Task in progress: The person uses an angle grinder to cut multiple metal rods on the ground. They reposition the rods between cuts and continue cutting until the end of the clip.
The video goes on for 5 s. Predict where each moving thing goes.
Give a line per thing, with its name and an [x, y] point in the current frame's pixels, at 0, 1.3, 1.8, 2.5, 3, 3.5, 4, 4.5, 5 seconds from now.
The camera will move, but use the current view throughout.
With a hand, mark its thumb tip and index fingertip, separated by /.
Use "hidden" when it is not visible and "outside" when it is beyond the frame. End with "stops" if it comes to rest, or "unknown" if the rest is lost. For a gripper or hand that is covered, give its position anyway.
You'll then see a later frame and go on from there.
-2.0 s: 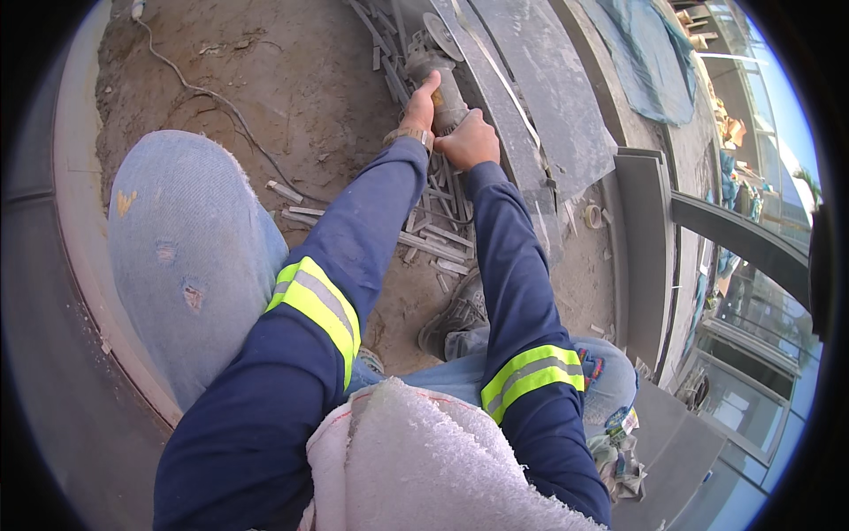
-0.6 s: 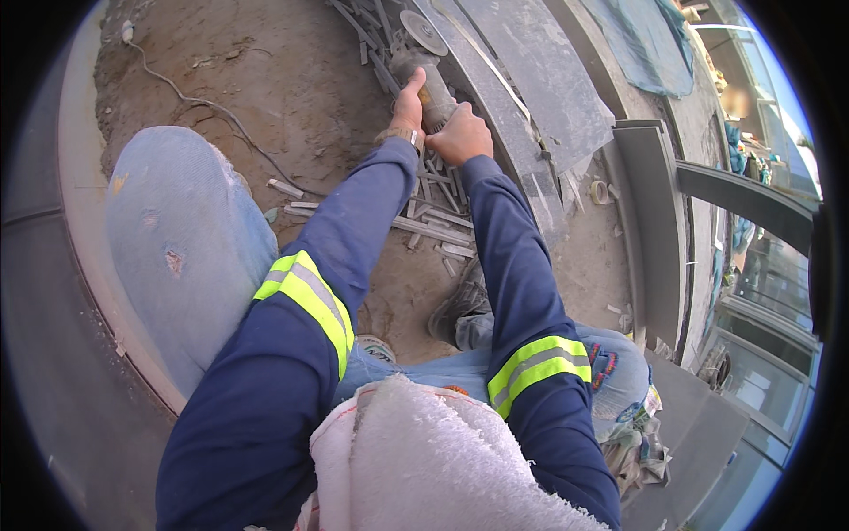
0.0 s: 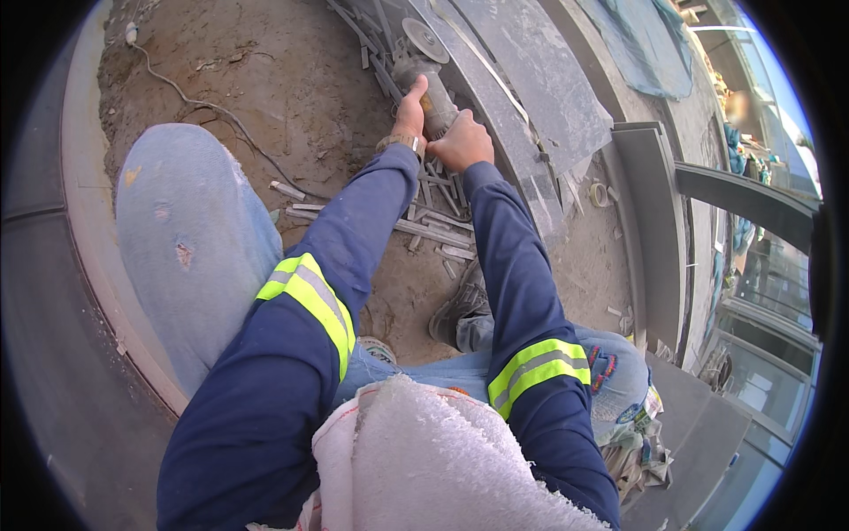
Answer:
right hand: [428, 145]/[464, 125] [422, 128]/[460, 110] [426, 141]/[463, 120] [432, 149]/[467, 129] [431, 151]/[468, 127] [433, 149]/[466, 126] [428, 139]/[461, 121] [428, 135]/[463, 115] [427, 127]/[461, 108]

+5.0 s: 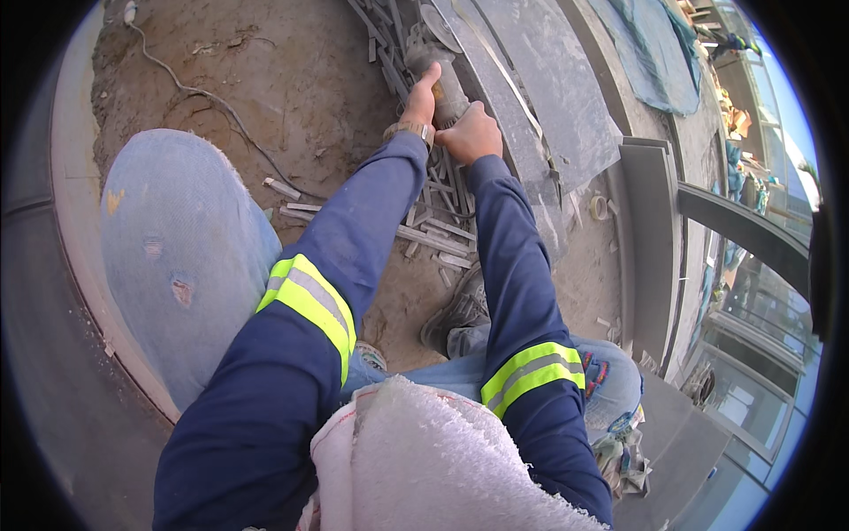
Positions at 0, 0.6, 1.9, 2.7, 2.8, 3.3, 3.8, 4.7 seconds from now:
dusty grey angle grinder: [442, 72] [445, 85] [434, 91] [433, 78] [436, 78] [431, 80] [433, 90] [431, 92]
left hand: [429, 65]/[445, 78] [435, 76]/[454, 88] [429, 82]/[452, 98] [426, 77]/[449, 91] [426, 75]/[447, 90] [413, 65]/[443, 83] [411, 69]/[441, 91] [414, 75]/[442, 95]
right hand: [436, 134]/[473, 116] [441, 148]/[474, 126] [437, 158]/[467, 136] [439, 142]/[462, 125] [437, 139]/[460, 124] [432, 141]/[461, 122] [434, 149]/[460, 131] [434, 156]/[461, 138]

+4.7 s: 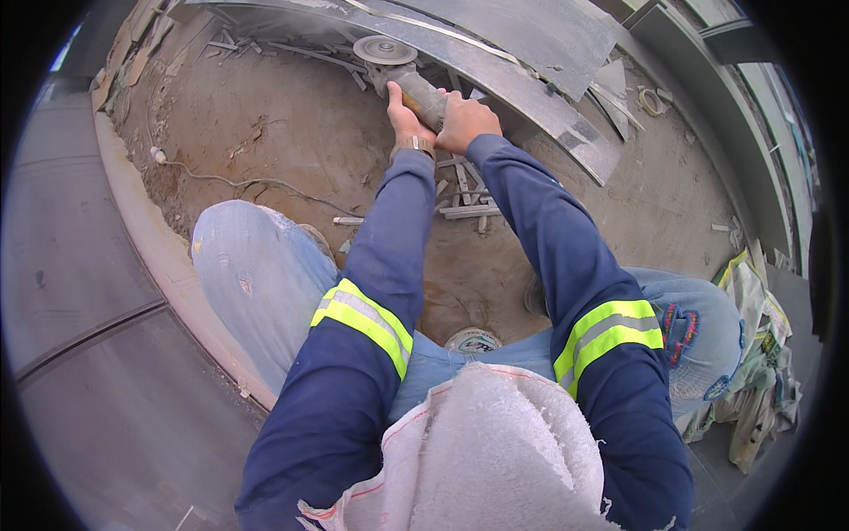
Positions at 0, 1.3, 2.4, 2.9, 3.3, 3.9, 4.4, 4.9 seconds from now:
dusty grey angle grinder: [407, 86] [405, 70] [423, 89] [416, 78] [410, 71] [415, 79] [421, 84] [426, 87]
left hand: [385, 82]/[423, 81] [384, 67]/[419, 63] [399, 83]/[437, 81] [393, 74]/[428, 72] [386, 67]/[423, 66] [392, 74]/[425, 71] [398, 80]/[436, 79] [402, 82]/[441, 82]
right hand: [441, 135]/[458, 106] [432, 119]/[457, 87] [452, 143]/[471, 103] [444, 132]/[465, 92] [438, 126]/[457, 84] [440, 133]/[462, 90] [449, 141]/[470, 100] [453, 146]/[475, 101]

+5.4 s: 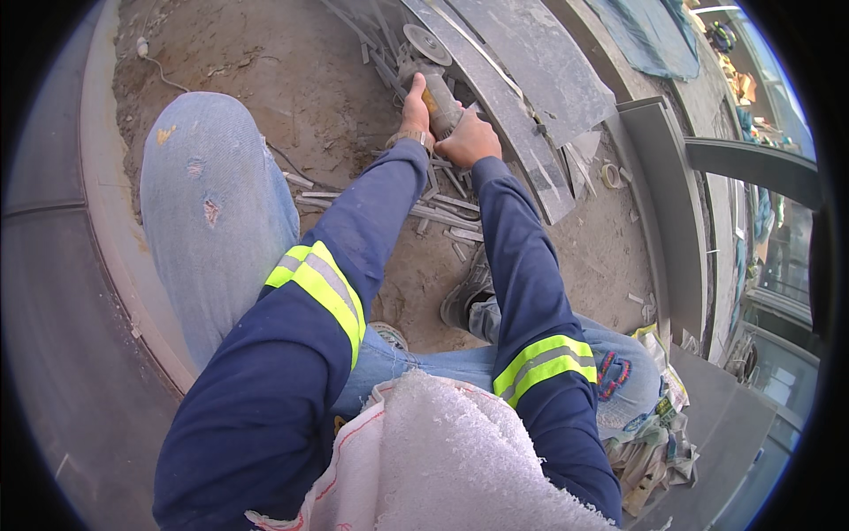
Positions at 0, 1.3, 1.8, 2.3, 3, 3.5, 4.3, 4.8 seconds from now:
dusty grey angle grinder: [432, 85] [430, 81] [428, 76] [428, 72] [425, 65] [425, 68] [431, 83] [432, 87]
left hand: [415, 72]/[445, 87] [412, 70]/[443, 85] [411, 66]/[442, 81] [412, 62]/[440, 76] [408, 55]/[435, 67] [410, 56]/[436, 69] [417, 72]/[444, 85] [418, 75]/[444, 89]
right hand: [435, 146]/[468, 108] [437, 144]/[467, 119] [433, 137]/[463, 115] [431, 129]/[462, 103] [425, 121]/[460, 100] [425, 122]/[459, 102] [433, 142]/[467, 112] [435, 147]/[467, 114]

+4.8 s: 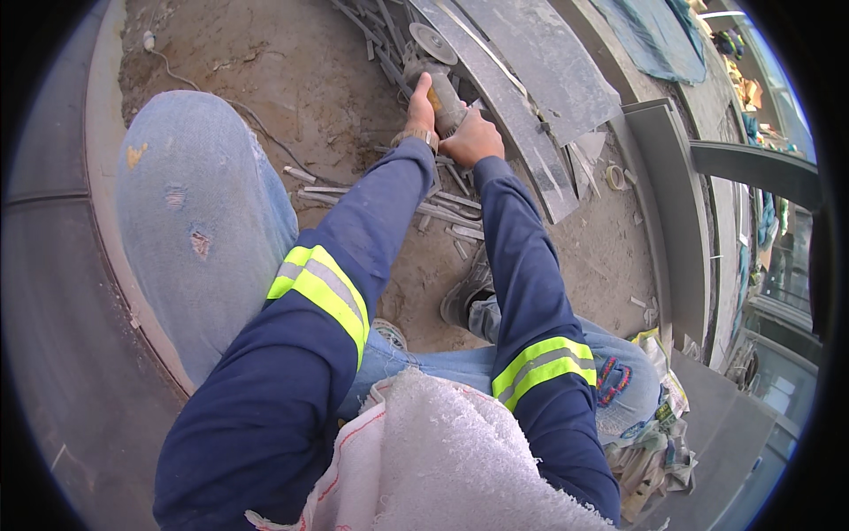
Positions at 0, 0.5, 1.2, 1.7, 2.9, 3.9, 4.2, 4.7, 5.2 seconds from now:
dusty grey angle grinder: [436, 84] [436, 87] [436, 83] [432, 79] [429, 68] [432, 76] [435, 83] stops
left hand: [423, 71]/[448, 86] [422, 74]/[449, 87] [421, 72]/[448, 86] [418, 68]/[446, 84] [414, 56]/[439, 69] [416, 63]/[443, 78] [420, 70]/[446, 85] stops
right hand: [438, 143]/[471, 110] [438, 144]/[472, 120] [438, 143]/[470, 108] [435, 136]/[467, 111] [432, 119]/[462, 99] [435, 128]/[466, 107] [438, 137]/[469, 116] stops

